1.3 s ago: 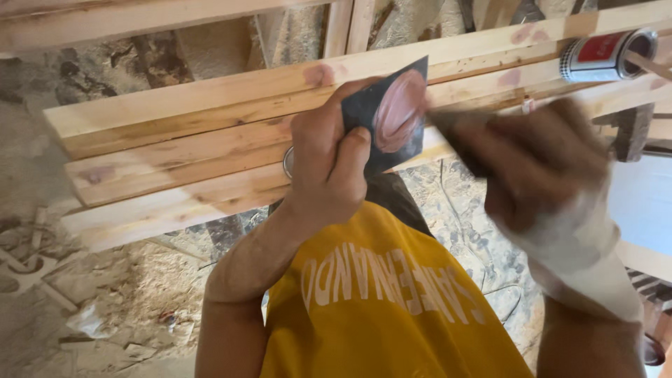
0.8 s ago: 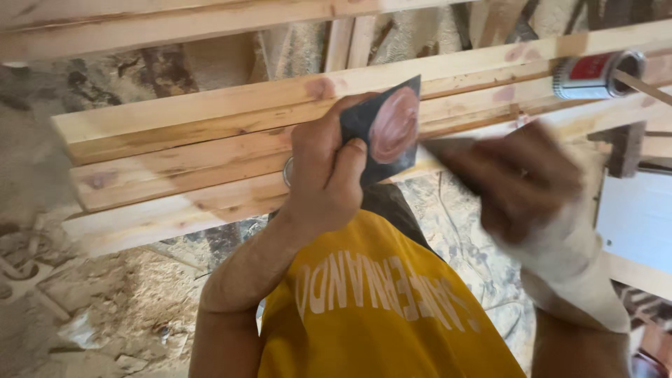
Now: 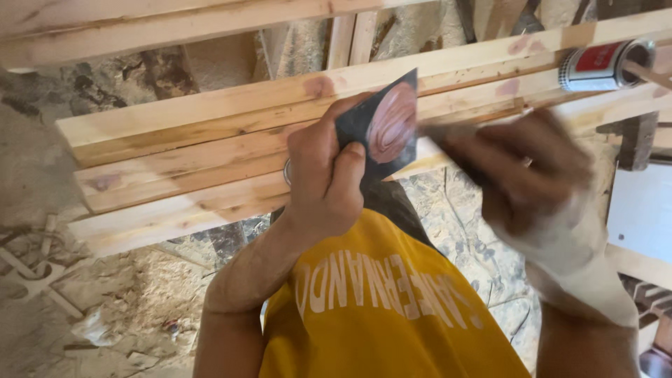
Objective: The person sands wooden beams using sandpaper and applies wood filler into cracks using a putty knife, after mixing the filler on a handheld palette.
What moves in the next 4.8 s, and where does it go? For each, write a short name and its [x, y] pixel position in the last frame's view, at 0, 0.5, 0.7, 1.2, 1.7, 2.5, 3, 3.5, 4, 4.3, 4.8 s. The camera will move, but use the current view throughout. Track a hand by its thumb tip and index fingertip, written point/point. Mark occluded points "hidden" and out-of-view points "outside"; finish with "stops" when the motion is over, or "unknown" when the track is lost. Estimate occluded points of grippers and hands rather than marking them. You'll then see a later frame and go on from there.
dark metal mixing plate: [380, 128] [382, 124] [383, 130] [376, 128] [375, 137] [387, 115] [382, 115] [376, 109] [369, 112] [371, 112] [363, 108]
dark metal putty scraper blade: [460, 150] [454, 160] [440, 181] [487, 174] [455, 179] [494, 171] [481, 166] [446, 171] [481, 152] [467, 167] [495, 146]
left hand: [348, 146]/[368, 100] [352, 143]/[373, 99] [353, 143]/[370, 99] [330, 131]/[358, 94] [331, 117]/[359, 90] [345, 100]/[370, 80] [335, 99]/[360, 77] [328, 108]/[348, 73] [321, 116]/[337, 77] [326, 118]/[333, 81] [312, 111]/[328, 73]
right hand: [443, 164]/[428, 147] [450, 156]/[433, 141] [440, 176]/[433, 152] [480, 179]/[480, 164] [433, 202]/[435, 183] [503, 156]/[501, 138] [496, 151]/[489, 134] [440, 179]/[469, 187] [474, 175]/[507, 170] [461, 187]/[500, 181] [496, 151]/[515, 146]

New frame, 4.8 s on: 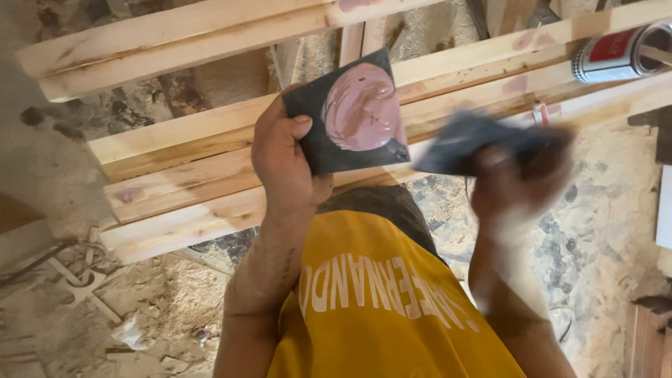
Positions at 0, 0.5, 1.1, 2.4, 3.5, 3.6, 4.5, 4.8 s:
dark metal mixing plate: [348, 117] [394, 145] [394, 142] [412, 177] [394, 155] [388, 157] [387, 121] [409, 105]
dark metal putty scraper blade: [481, 147] [447, 149] [532, 148] [478, 136] [429, 138] [418, 142] [585, 85] [590, 99]
left hand: [298, 122]/[312, 86] [353, 122]/[380, 106] [364, 133]/[361, 123] [390, 154]/[410, 141] [384, 101]/[400, 141] [379, 103]/[393, 147] [346, 100]/[360, 76] [349, 103]/[372, 57]
right hand: [481, 152]/[501, 146] [463, 137]/[442, 118] [539, 137]/[562, 112] [474, 126]/[497, 86] [426, 132]/[432, 106] [415, 136]/[422, 108] [596, 111]/[649, 89] [586, 133]/[649, 147]

